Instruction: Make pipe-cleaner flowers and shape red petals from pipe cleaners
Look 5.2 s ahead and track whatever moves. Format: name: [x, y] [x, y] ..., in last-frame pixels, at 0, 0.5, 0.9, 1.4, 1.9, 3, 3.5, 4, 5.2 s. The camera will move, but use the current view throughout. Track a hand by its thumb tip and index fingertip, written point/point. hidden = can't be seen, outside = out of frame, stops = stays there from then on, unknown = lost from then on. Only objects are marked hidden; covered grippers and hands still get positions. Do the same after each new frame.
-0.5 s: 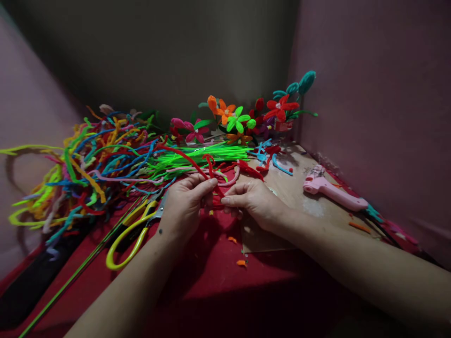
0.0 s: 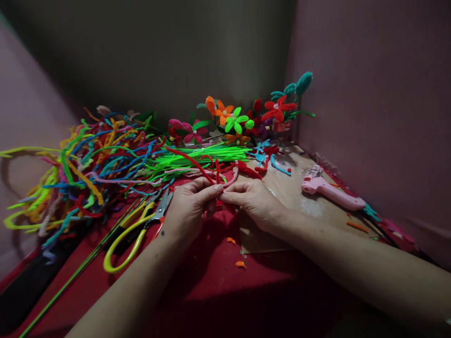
red pipe cleaner: [217, 183] [218, 181] [222, 182] [222, 184] [218, 197] [217, 205] [215, 196] [214, 190] [226, 185]
left hand: [224, 187]/[221, 189] [224, 185]/[221, 190] [222, 187]/[220, 184] [222, 187]/[226, 179] [221, 202]/[225, 202] [225, 199]/[218, 206] [216, 196]/[220, 192] [222, 200]/[219, 208] [225, 185]/[227, 189]
right hand: [220, 195]/[221, 203] [223, 194]/[226, 201] [226, 193]/[229, 197] [226, 194]/[229, 198] [226, 206]/[229, 209] [230, 198]/[229, 206] [226, 195]/[226, 200] [228, 200]/[228, 208] [230, 186]/[231, 194]

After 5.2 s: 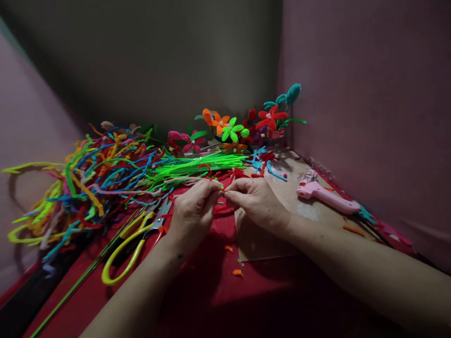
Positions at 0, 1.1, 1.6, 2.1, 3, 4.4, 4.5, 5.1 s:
red pipe cleaner: [221, 193] [223, 192] [224, 204] [226, 206] [219, 197] [221, 205] stops
left hand: [221, 193]/[223, 197] [223, 193]/[223, 198] [223, 198]/[220, 202] [223, 195]/[221, 199] [216, 187]/[217, 194] [224, 194]/[216, 205] [224, 194]/[214, 206] [224, 199]/[219, 207]
right hand: [225, 194]/[226, 202] [229, 194]/[223, 203] [229, 199]/[226, 208] [225, 201]/[226, 208] [222, 203]/[230, 216] [224, 207]/[227, 212] [225, 208]/[226, 210] [224, 208]/[224, 209]

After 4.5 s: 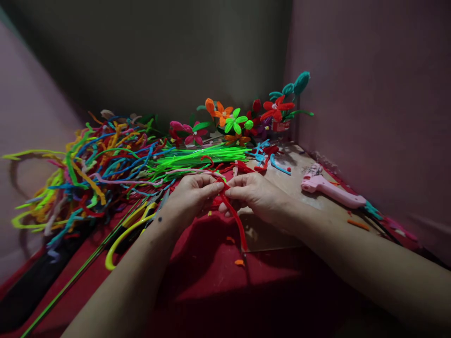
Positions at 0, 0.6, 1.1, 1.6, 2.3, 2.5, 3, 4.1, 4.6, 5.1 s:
red pipe cleaner: [224, 195] [221, 198] [223, 197] [223, 197] [224, 200] [225, 201] [225, 201] [242, 188] [249, 186] [234, 181]
left hand: [226, 185]/[216, 197] [227, 190]/[221, 197] [224, 196]/[221, 199] [226, 198]/[226, 201] [229, 192]/[227, 199] [233, 191]/[225, 199] [232, 189]/[225, 194] [230, 195]/[243, 189] [231, 198]/[250, 185] [229, 189]/[232, 187]
right hand: [228, 199]/[228, 201] [226, 198]/[226, 200] [227, 201]/[229, 201] [230, 203]/[228, 202] [230, 205]/[229, 204] [230, 207]/[229, 202] [225, 193]/[226, 204] [236, 176]/[241, 173] [236, 175]/[241, 173] [233, 182]/[238, 183]

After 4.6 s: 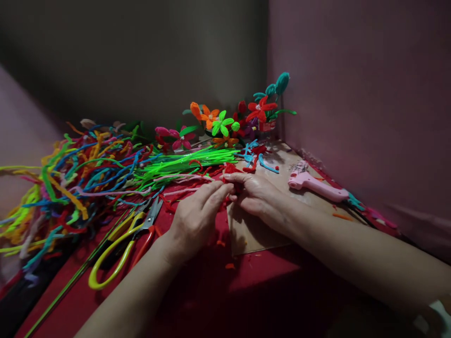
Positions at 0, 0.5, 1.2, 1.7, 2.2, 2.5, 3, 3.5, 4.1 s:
red pipe cleaner: [236, 189] [220, 185] [218, 188] [218, 183] [218, 179] [219, 181] [216, 180] [221, 188] [223, 190]
left hand: [218, 203]/[235, 188] [215, 193]/[218, 192] [213, 193]/[211, 198] [216, 198]/[216, 200] [211, 194]/[215, 195] [213, 199]/[220, 194] [210, 188]/[203, 181] [224, 204]/[216, 214] [224, 220]/[215, 226]
right hand: [224, 178]/[229, 176] [220, 186]/[225, 187] [222, 190]/[232, 200] [219, 193]/[226, 201] [220, 185]/[225, 193] [221, 188]/[233, 200] [221, 181]/[220, 183] [223, 183]/[226, 181] [224, 182]/[230, 181]

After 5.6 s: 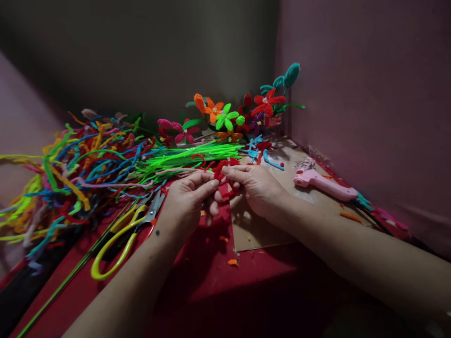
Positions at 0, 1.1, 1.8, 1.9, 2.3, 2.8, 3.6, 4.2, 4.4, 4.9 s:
red pipe cleaner: [221, 177] [212, 170] [213, 169] [213, 169] [212, 169] [216, 171] [219, 174] [221, 174] [221, 178] [222, 181]
left hand: [222, 182]/[221, 184] [213, 178]/[212, 180] [212, 177]/[213, 180] [212, 178]/[213, 181] [214, 181]/[213, 181] [220, 185]/[219, 184] [220, 188]/[221, 181] [222, 187]/[222, 182] [225, 187]/[226, 182] [221, 189]/[218, 192]
right hand: [222, 172]/[224, 178] [226, 181]/[215, 184] [219, 178]/[221, 186] [219, 179]/[223, 188] [218, 178]/[224, 178] [218, 175]/[226, 176] [220, 182]/[223, 189] [215, 180]/[224, 189] [219, 171]/[220, 179] [223, 167]/[229, 176]

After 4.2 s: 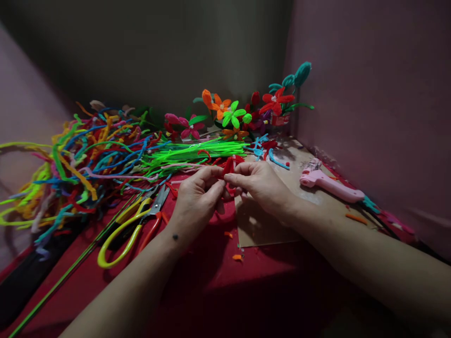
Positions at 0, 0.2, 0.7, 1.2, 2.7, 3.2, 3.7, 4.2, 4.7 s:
red pipe cleaner: [229, 169] [229, 174] [230, 176] [230, 178] [229, 178] [231, 177] [225, 164] [222, 171] [224, 170]
left hand: [230, 182]/[229, 177] [233, 183]/[233, 177] [228, 184]/[225, 187] [229, 187]/[228, 186] [230, 188]/[224, 196] [230, 188]/[226, 197] [229, 163]/[229, 171] [222, 168]/[223, 173] [222, 169]/[224, 176]
right hand: [223, 175]/[231, 184] [229, 166]/[228, 174] [231, 163]/[237, 172] [228, 167]/[234, 177] [228, 169]/[234, 178] [231, 167]/[236, 177] [222, 154]/[227, 165] [219, 161]/[225, 172] [222, 163]/[229, 173]

